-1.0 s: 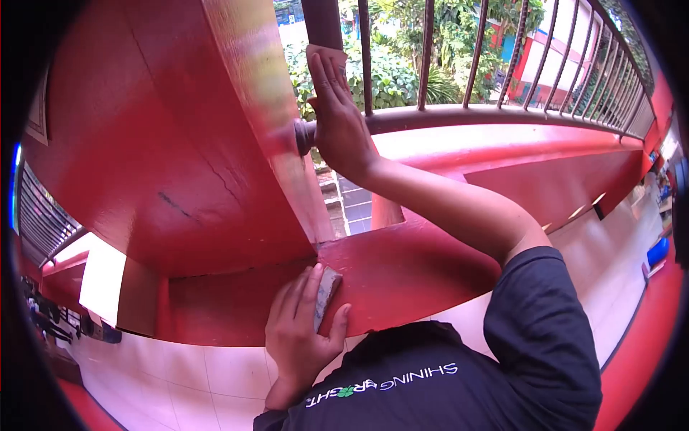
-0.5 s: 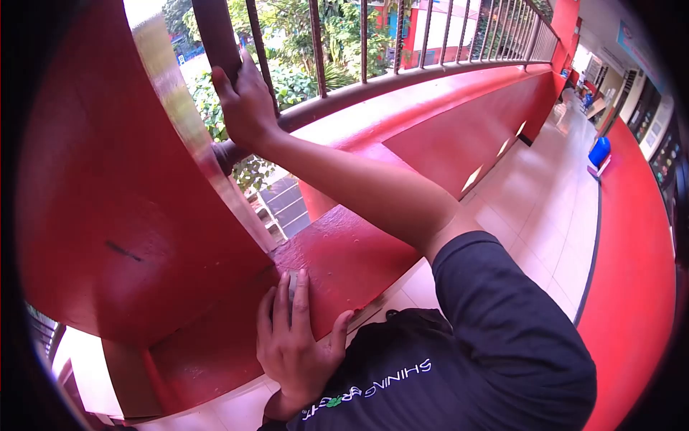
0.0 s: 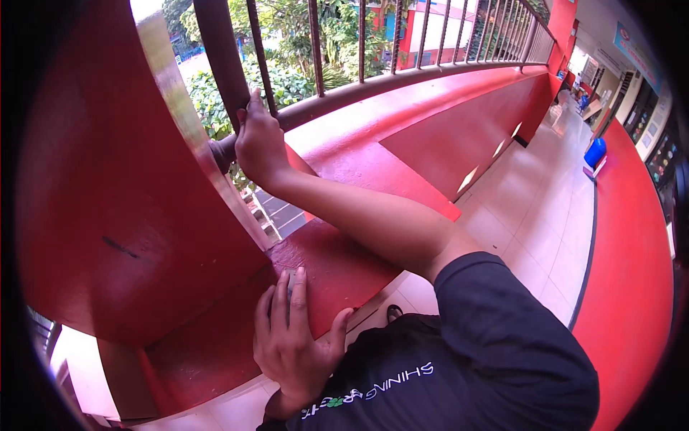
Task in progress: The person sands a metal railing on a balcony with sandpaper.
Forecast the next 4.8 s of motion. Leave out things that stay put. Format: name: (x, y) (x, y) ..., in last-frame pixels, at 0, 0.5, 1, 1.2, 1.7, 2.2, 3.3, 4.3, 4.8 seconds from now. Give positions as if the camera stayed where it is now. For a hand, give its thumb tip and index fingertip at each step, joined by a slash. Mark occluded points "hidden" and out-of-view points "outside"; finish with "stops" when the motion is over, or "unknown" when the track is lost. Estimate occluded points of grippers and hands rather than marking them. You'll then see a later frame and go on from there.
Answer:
small piece of reddish-brown sandpaper: hidden hidden hidden (250, 84) (236, 35) (236, 97) (204, 45) hidden (212, 104)
left hand: (347, 307)/(298, 270) (348, 304)/(280, 272) (343, 299)/(277, 270) (348, 303)/(282, 273) (347, 302)/(281, 268) (341, 303)/(284, 274) (312, 194)/(286, 205) (316, 205)/(309, 222) (314, 203)/(307, 222)
right hand: (240, 99)/(252, 79) (234, 81)/(241, 67) (221, 50)/(228, 38) (232, 103)/(252, 67) (228, 99)/(228, 58) (262, 116)/(229, 101) (259, 48)/(225, 66) outside (249, 122)/(223, 114)

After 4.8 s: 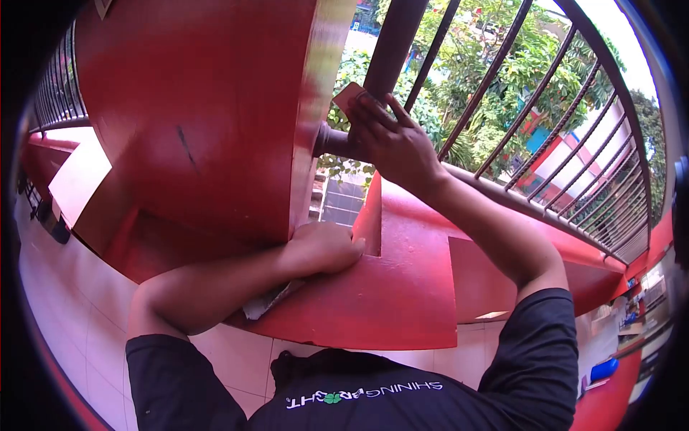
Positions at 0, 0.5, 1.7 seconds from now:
small piece of reddish-brown sandpaper: (350, 98) (346, 98) (353, 159)
right hand: (366, 138)/(352, 113) (339, 128)/(338, 96) (348, 181)/(340, 152)

